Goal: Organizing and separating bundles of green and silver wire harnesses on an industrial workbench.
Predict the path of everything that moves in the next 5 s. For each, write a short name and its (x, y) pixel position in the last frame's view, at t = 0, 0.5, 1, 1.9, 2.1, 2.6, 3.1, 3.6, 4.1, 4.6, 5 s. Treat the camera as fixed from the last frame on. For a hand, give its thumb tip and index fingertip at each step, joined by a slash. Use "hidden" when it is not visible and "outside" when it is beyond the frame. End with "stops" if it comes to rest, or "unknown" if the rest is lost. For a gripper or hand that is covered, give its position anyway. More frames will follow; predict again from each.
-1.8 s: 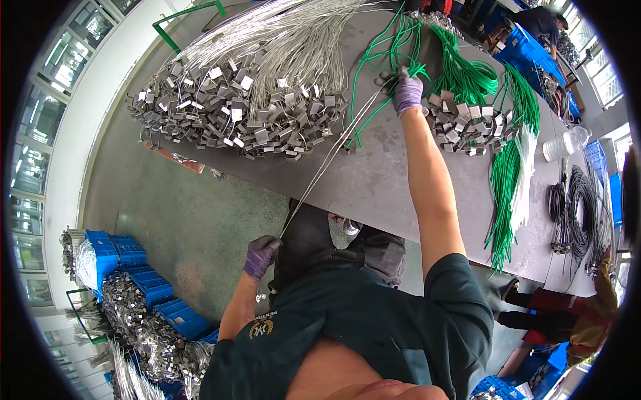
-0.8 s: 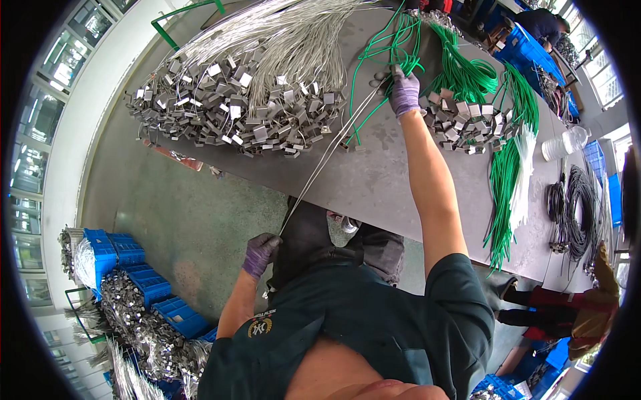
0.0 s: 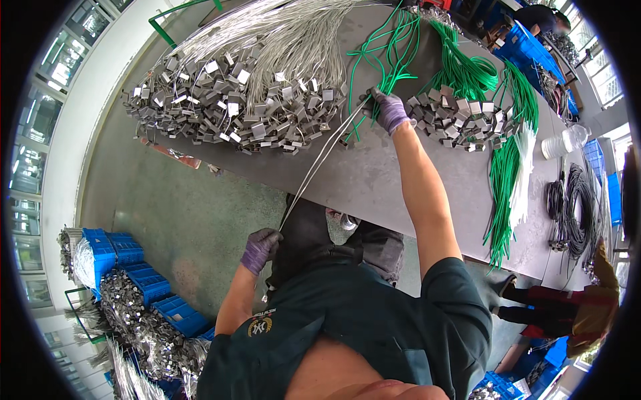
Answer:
bunch of green sleeves: (393, 64) (389, 73) (385, 76) (374, 83) (367, 92) (365, 82) (378, 47) (357, 79) (364, 84) (402, 66) (361, 36)
pair of silver wires with metal end tabs: (309, 178) (313, 191) (312, 175) (305, 191) (302, 196) (299, 190) (313, 183) (296, 187) (293, 179) (336, 156) (303, 127)
left hand: (277, 236)/(281, 238) (284, 238)/(285, 241) (287, 219)/(288, 223) (289, 218)/(287, 222) (291, 217)/(290, 222) (283, 216)/(284, 220) (293, 220)/(296, 222) (288, 209)/(291, 212) (287, 187)/(288, 194) (326, 167)/(323, 173) (301, 143)/(300, 152)
right hand: (373, 85)/(368, 90) (370, 107)/(365, 112) (366, 99)/(365, 105) (354, 112)/(358, 123) (346, 125)/(350, 138) (351, 106)/(356, 117) (368, 59)/(367, 65) (340, 108)/(344, 115) (325, 128)/(327, 132) (356, 106)/(357, 104) (317, 63)/(318, 61)

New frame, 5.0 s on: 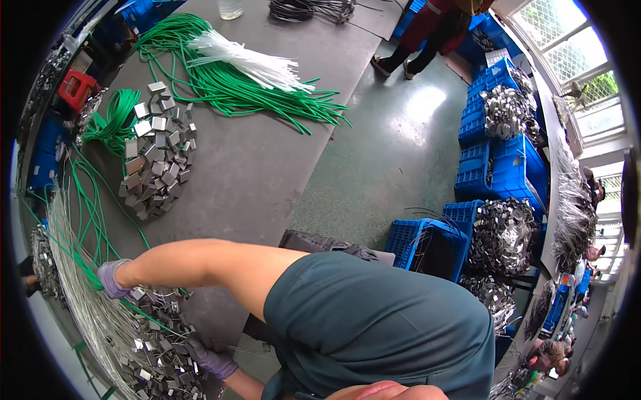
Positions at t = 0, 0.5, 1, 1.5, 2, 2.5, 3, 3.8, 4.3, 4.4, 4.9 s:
bunch of green sleeves: (92, 245) (104, 248) (112, 255) (106, 234) (75, 253) (113, 242) (119, 247) (121, 251) (105, 224) (106, 211) (124, 233)
pair of silver wires with metal end tabs: (176, 334) (187, 338) (204, 346) (193, 318) (161, 319) (180, 307) (191, 300) (184, 305) (172, 279) (170, 268) (183, 288)
left hand: (190, 339)/(198, 337) (198, 342)/(200, 336) (216, 351)/(220, 347) (216, 332)/(218, 331) (199, 328)/(206, 321) (199, 312)/(208, 309) (210, 303)/(210, 299) (174, 308)/(173, 307) (180, 288)/(168, 289) (189, 279)/(184, 274) (184, 294)/(183, 290)
right hand: (120, 295)/(119, 292) (141, 302)/(140, 298) (150, 307)/(153, 306) (142, 276)/(140, 271) (99, 280)/(105, 274) (155, 279)/(166, 274) (158, 277)/(165, 273) (178, 286)/(180, 280) (141, 264)/(150, 268) (137, 251)/(144, 255) (160, 274)/(166, 272)

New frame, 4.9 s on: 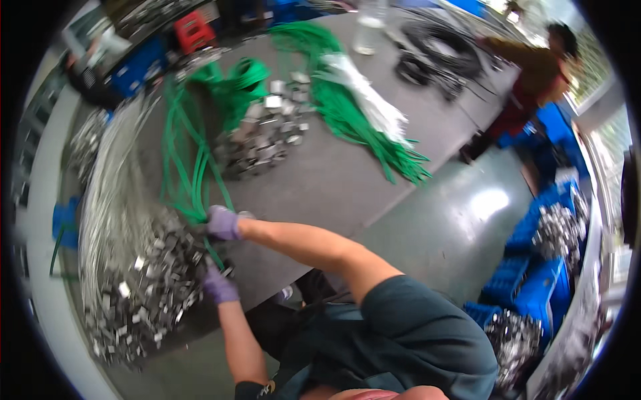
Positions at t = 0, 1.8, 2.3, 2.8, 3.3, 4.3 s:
bunch of green sleeves: (187, 180) (191, 186) (210, 182) (194, 188) (205, 160) (204, 165)
pair of silver wires with metal end tabs: (213, 253) (199, 225) (199, 225) (199, 225) (199, 225) hidden
right hand: (199, 231)/(205, 232) (249, 237)/(250, 231) (247, 204)/(253, 217) (241, 231)/(245, 233) (245, 191)/(244, 189) (238, 206)/(238, 204)

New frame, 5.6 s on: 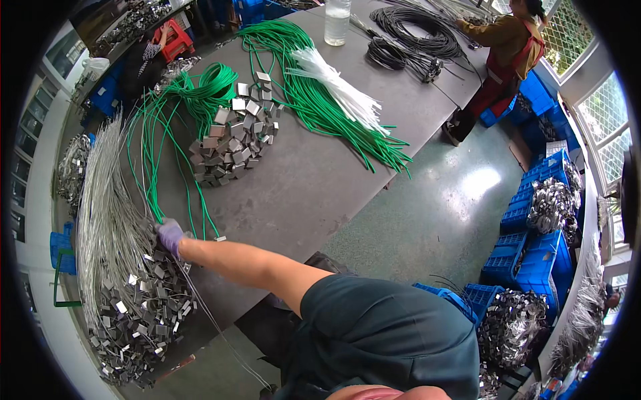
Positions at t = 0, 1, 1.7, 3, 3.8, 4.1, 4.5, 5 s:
bunch of green sleeves: (152, 175) (161, 189) (162, 191) (185, 181) (178, 182) (176, 185) (175, 186) (168, 196)
pair of silver wires with metal end tabs: (213, 322) (213, 308) (210, 308) (222, 304) (216, 307) (214, 311) (215, 312) (221, 312)
left hand: (266, 351)/(266, 353) (269, 367)/(276, 364) (245, 347)/(252, 345) (249, 348)/(254, 346) (250, 347)/(255, 345) (251, 348)/(255, 346) stops
right hand: (155, 223)/(156, 226) (167, 213)/(168, 218) (162, 213)/(163, 215) (200, 211)/(202, 213) (185, 207)/(186, 209) (182, 209)/(183, 212) (182, 209)/(183, 211) (176, 223)/(178, 224)

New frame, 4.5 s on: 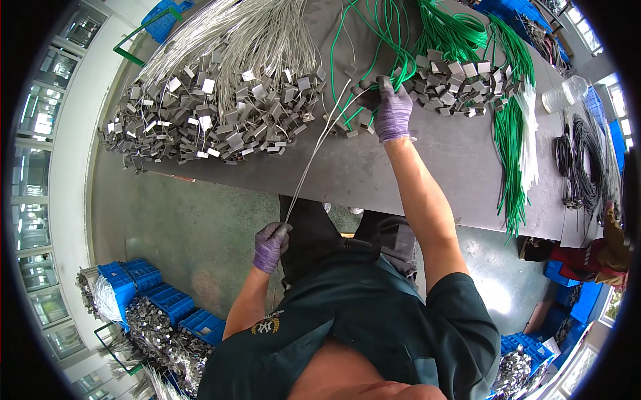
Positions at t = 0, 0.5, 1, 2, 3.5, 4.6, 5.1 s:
bunch of green sleeves: (401, 58) (384, 56) (382, 55) (380, 59) (372, 64) (376, 73) (379, 58)
pair of silver wires with metal end tabs: (304, 174) (309, 178) (308, 175) (311, 176) (312, 186) (309, 195) (308, 185)
left hand: (285, 228)/(290, 229) (287, 233)/(292, 234) (286, 232)/(290, 232) (287, 233)/(291, 234) (292, 233)/(293, 233) (292, 234)/(297, 237) (296, 222)/(296, 217)
right hand: (385, 78)/(381, 79) (365, 79)/(361, 82) (364, 78)/(358, 78) (357, 87)/(356, 91) (355, 91)/(350, 96) (348, 112)/(351, 122) (350, 88)/(347, 96)

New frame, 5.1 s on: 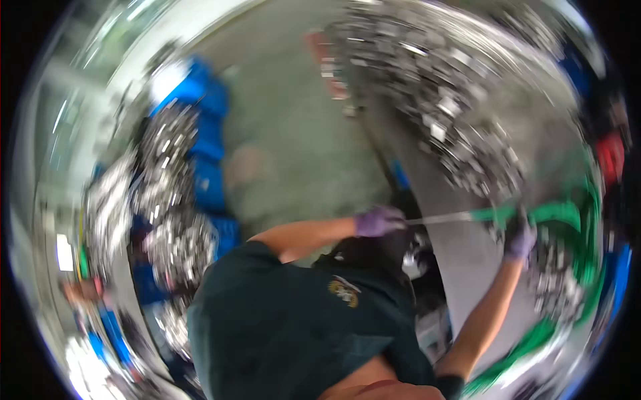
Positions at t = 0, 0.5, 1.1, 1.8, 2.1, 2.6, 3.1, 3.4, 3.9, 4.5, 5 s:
bunch of green sleeves: (553, 213) (556, 182) (511, 169) (530, 164) (542, 162) (569, 163) (532, 186) (544, 187) (528, 193) (518, 186) (515, 188)
pair of silver wires with metal end tabs: (436, 219) (426, 218) (402, 213) (416, 203) (431, 209) (454, 205) (445, 212) (457, 214) (447, 221) (451, 213) (454, 214)
left hand: (399, 228)/(401, 225) (411, 225)/(413, 224) (386, 219)/(386, 223) (398, 207)/(397, 213) (403, 213)/(399, 218) (423, 217)/(419, 222) (419, 220)/(415, 225) (430, 229)/(426, 233) (429, 231)/(422, 233) (437, 211)/(429, 216) (469, 180)/(464, 191)
right hand: (522, 205)/(516, 206) (511, 202)/(511, 194) (450, 190)/(451, 198) (499, 173)/(493, 181) (504, 181)/(503, 189) (553, 166)/(548, 175) (510, 196)/(506, 202) (530, 187)/(526, 195) (510, 196)/(504, 205) (497, 192)/(492, 202) (485, 195)/(481, 204)

